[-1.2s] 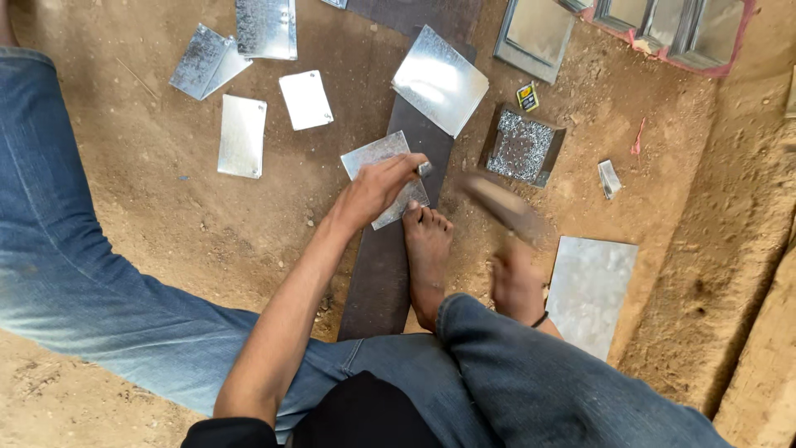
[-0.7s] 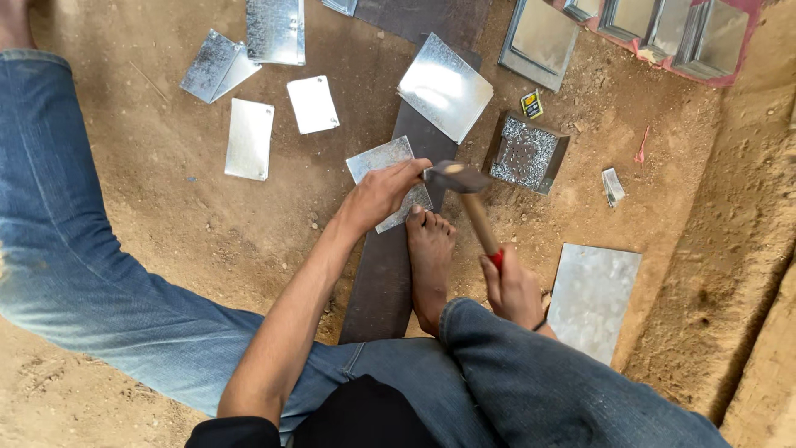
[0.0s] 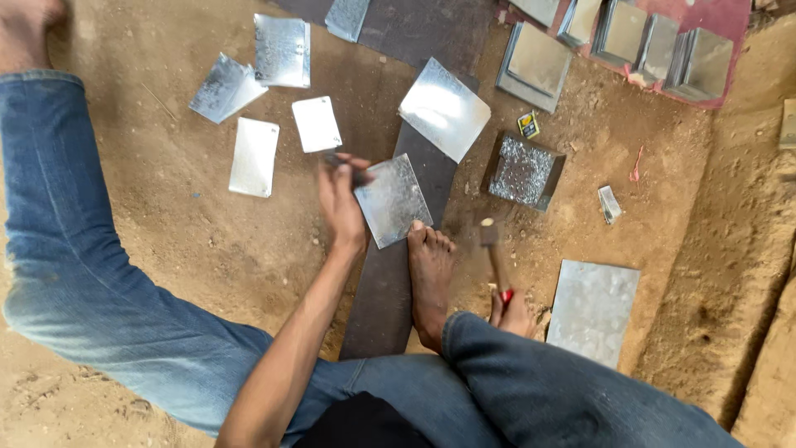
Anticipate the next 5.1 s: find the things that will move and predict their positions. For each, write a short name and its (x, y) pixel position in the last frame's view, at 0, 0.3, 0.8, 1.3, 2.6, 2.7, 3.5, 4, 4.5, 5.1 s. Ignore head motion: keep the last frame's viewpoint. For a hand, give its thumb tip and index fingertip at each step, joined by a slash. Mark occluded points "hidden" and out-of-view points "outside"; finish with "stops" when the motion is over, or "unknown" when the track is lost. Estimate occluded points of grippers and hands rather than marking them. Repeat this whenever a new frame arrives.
red-handled hammer: (498, 264) (501, 259) (507, 249) (507, 249) (507, 249) (507, 249) (507, 249) (501, 248) (528, 253) (511, 247)
dark steel punch: (346, 168) (335, 195) (329, 200) (314, 200) (327, 203) (324, 204) (333, 199) (362, 164) (417, 177) (424, 183)
square galvanized metal sheet: (393, 200) (391, 201) (382, 203) (369, 202) (390, 195) (389, 197) (398, 193) stops
left hand: (344, 165)/(350, 160) (365, 200)/(345, 192) (354, 211)/(341, 200) (341, 211)/(328, 202) (357, 212)/(340, 203) (355, 215)/(338, 205) (366, 208)/(345, 201) (361, 173)/(366, 159) (412, 187)/(421, 171) (415, 189)/(425, 173)
right hand: (495, 292)/(509, 290) (479, 210)/(483, 193) (454, 165)/(454, 155) (422, 191)/(421, 175) (421, 203)/(423, 185) (419, 205)/(424, 189) (427, 202)/(433, 196) (496, 263)/(515, 263) (519, 277)/(504, 274) (505, 269)/(498, 265)

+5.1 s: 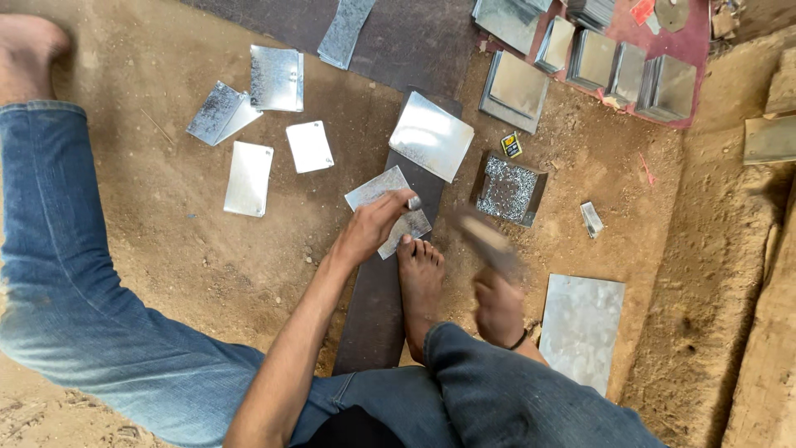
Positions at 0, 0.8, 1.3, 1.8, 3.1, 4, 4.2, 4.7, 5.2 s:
red-handled hammer: (495, 264) (624, 317) (644, 332) (468, 278) (461, 283) (461, 283) hidden hidden hidden
dark steel punch: (412, 203) (377, 171) (329, 199) (319, 218) (215, 236) hidden hidden hidden hidden
square galvanized metal sheet: (388, 210) (388, 210) (388, 210) (367, 204) (168, 184) stops
bunch of shiny metal sheets: (430, 137) (430, 137) (430, 137) (430, 137) (429, 138) (346, 213) (345, 213) (337, 214) (338, 212)
left hand: (403, 209)/(413, 193) (383, 179)/(387, 166) (325, 192)/(329, 189) (338, 216)/(332, 213) (235, 216)/(227, 228) (342, 218)/(321, 204) (338, 220)/(323, 202) (316, 213)/(304, 199) (321, 215)/(301, 199)
right hand: (491, 285)/(485, 281) (540, 299)/(517, 281) (541, 281)/(526, 268) (426, 285)/(437, 274) (431, 167)/(464, 117) (388, 210)/(387, 201) (393, 204)/(390, 198) (393, 204)/(389, 194) (397, 202)/(393, 191)

